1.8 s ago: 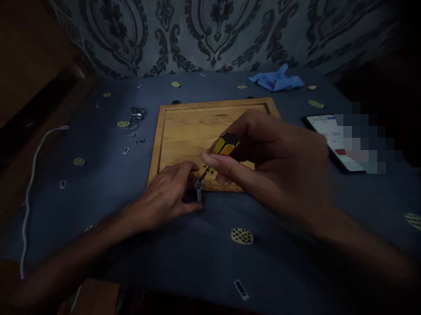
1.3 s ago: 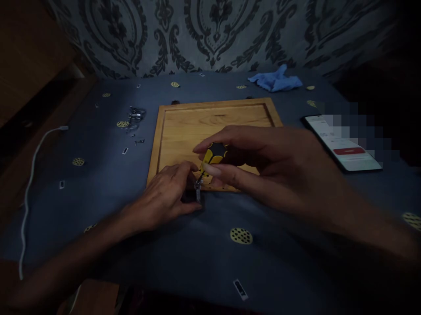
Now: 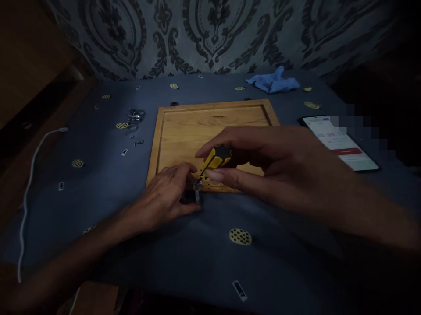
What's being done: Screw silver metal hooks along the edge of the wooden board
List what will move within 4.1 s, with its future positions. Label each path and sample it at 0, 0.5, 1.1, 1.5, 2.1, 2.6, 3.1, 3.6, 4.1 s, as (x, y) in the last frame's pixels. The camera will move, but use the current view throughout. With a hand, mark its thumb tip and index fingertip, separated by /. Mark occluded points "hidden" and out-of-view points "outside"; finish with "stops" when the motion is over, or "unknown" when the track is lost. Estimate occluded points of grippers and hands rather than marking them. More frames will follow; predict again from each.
yellow and black screwdriver: (213, 160) (237, 147) (229, 162) (224, 167) (229, 166) (225, 168) (214, 167) (223, 166) (221, 167)
right hand: (203, 169)/(205, 168) (218, 142)/(242, 146) (211, 163)/(229, 162) (210, 171)/(219, 161) (214, 163)/(228, 162) (214, 167)/(224, 166) (208, 165)/(209, 148) (205, 163)/(224, 161) (212, 165)/(223, 162)

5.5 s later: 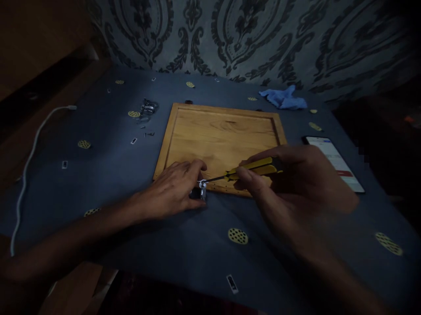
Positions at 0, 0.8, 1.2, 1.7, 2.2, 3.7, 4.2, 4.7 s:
yellow and black screwdriver: (243, 171) (236, 170) (248, 168) (240, 172) (232, 173) (236, 173) (245, 173) (239, 172)
right hand: (234, 171)/(247, 161) (220, 172)/(236, 172) (233, 166)/(260, 164) (225, 171)/(246, 169) (226, 174)/(225, 157) (221, 176)/(233, 167) (237, 167)/(257, 166) (231, 171)/(243, 157)

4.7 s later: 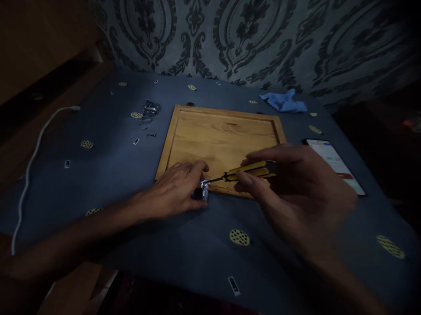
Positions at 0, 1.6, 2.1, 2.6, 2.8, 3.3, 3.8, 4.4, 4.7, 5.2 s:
yellow and black screwdriver: (241, 172) hidden (233, 185) (239, 173) (236, 172) (240, 174) (247, 173) (237, 175) (244, 177) (246, 175)

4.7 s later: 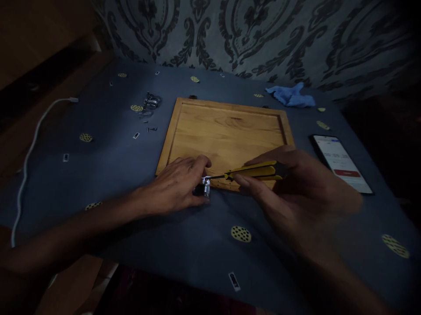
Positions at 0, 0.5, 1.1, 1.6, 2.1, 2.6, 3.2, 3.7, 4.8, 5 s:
yellow and black screwdriver: (250, 172) (252, 170) (245, 168) (258, 171) (250, 174) (241, 178) (248, 175) (258, 176) (248, 177) (266, 177)
right hand: (234, 171)/(247, 176) (239, 168)/(251, 172) (236, 173)/(236, 157) (244, 170)/(260, 167) (232, 180)/(243, 169) (230, 186)/(224, 158) (231, 170)/(247, 172) (241, 171)/(247, 165) (234, 176)/(244, 173) (245, 172)/(255, 174)

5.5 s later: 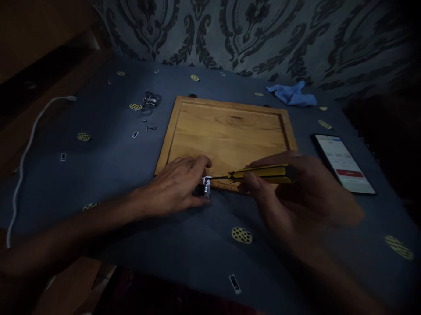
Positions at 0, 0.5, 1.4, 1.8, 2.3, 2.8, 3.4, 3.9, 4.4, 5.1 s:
yellow and black screwdriver: (252, 175) (245, 175) (247, 175) (248, 175) (262, 175) (251, 173) (245, 174) (244, 174) (292, 163) (253, 170)
right hand: (240, 174)/(246, 168) (232, 181)/(231, 162) unknown

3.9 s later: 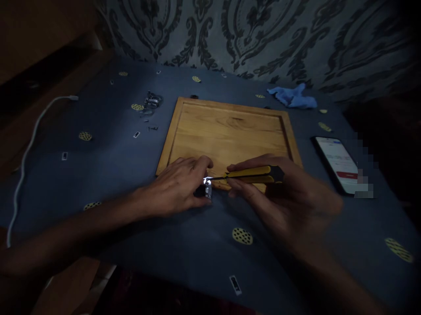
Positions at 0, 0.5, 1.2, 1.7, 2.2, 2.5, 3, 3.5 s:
yellow and black screwdriver: (247, 175) (295, 165) (255, 171) (251, 171) (297, 153) (268, 144) (242, 155) (242, 155)
right hand: (226, 177)/(230, 173) (262, 158)/(275, 160) (234, 171)/(239, 170) (231, 173)/(236, 179) (280, 146)/(281, 146) (277, 132)/(278, 136) (247, 163)/(248, 154) (219, 189)/(205, 182)

